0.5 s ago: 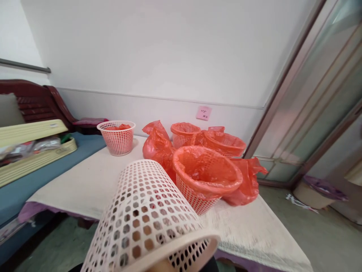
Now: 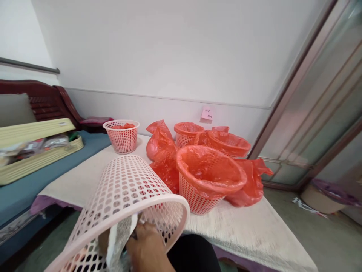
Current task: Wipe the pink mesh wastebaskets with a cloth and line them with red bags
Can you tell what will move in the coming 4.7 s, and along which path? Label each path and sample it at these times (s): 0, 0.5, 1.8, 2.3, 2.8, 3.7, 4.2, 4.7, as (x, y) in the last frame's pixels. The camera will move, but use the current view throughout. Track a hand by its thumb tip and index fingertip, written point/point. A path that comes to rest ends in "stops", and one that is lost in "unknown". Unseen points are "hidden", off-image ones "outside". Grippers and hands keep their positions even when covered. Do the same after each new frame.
empty pink mesh wastebasket: hidden (142, 217) (147, 217) (150, 220) (150, 211) (148, 207) (147, 205) (145, 221)
brown and white cleaning cloth: (118, 240) (121, 249) (128, 218) (135, 211) (143, 244) (122, 231) (138, 217) (126, 227)
right hand: (125, 249)/(123, 240) outside/(109, 257) (128, 234)/(121, 217) (140, 212)/(137, 202) (141, 270)/(143, 265) outside/(109, 238) (130, 226)/(128, 217) (125, 241)/(123, 231)

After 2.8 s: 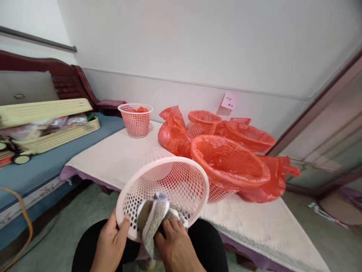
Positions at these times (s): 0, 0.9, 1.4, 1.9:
empty pink mesh wastebasket: (162, 193) (160, 189) (158, 187) (157, 201)
brown and white cleaning cloth: (155, 219) (136, 205) (150, 196) (140, 202)
right hand: (153, 240)/(154, 236) (126, 242)/(126, 209) (143, 203)/(141, 194) (139, 214)/(137, 205)

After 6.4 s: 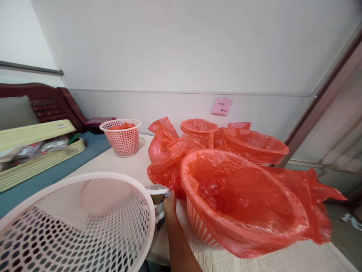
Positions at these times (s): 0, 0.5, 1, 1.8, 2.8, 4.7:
empty pink mesh wastebasket: hidden hidden hidden (109, 193) (121, 208) (133, 197)
brown and white cleaning cloth: (158, 200) (161, 214) (133, 254) (152, 217) (122, 210) (103, 206)
right hand: (164, 193)/(163, 189) (158, 201)/(156, 198) (138, 220)/(138, 212) (164, 197)/(162, 192) (128, 202)/(126, 189) (93, 233)/(95, 204)

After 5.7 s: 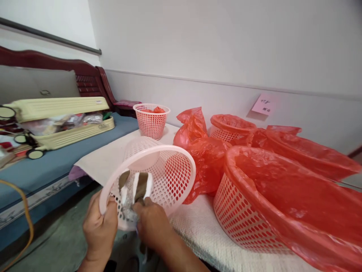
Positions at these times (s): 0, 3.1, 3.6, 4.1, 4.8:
empty pink mesh wastebasket: (148, 180) (165, 184) (181, 193) (157, 181) (123, 165)
brown and white cleaning cloth: (135, 192) hidden hidden (143, 203) (177, 181)
left hand: (112, 196)/(112, 189) (138, 213)/(135, 200) (139, 227)/(139, 206) (127, 211)/(123, 206) (118, 200)/(114, 189)

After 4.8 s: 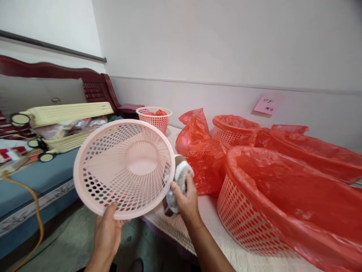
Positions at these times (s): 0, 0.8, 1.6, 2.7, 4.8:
empty pink mesh wastebasket: (127, 166) (142, 168) (128, 181) (143, 168) (134, 164)
brown and white cleaning cloth: (179, 181) (194, 177) (189, 173) (156, 196) (148, 207)
left hand: (122, 200)/(118, 190) (127, 221)/(104, 200) (113, 230)/(108, 219) (132, 163)/(140, 161) (106, 171)/(113, 163)
right hand: (172, 182)/(179, 170) (184, 175)/(188, 171) (183, 177)/(182, 163) (133, 231)/(140, 193) (125, 240)/(132, 207)

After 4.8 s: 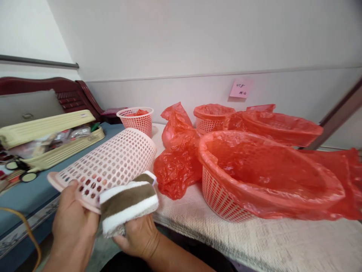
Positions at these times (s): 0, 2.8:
right hand: (109, 235)/(111, 205) (113, 227)/(116, 201)

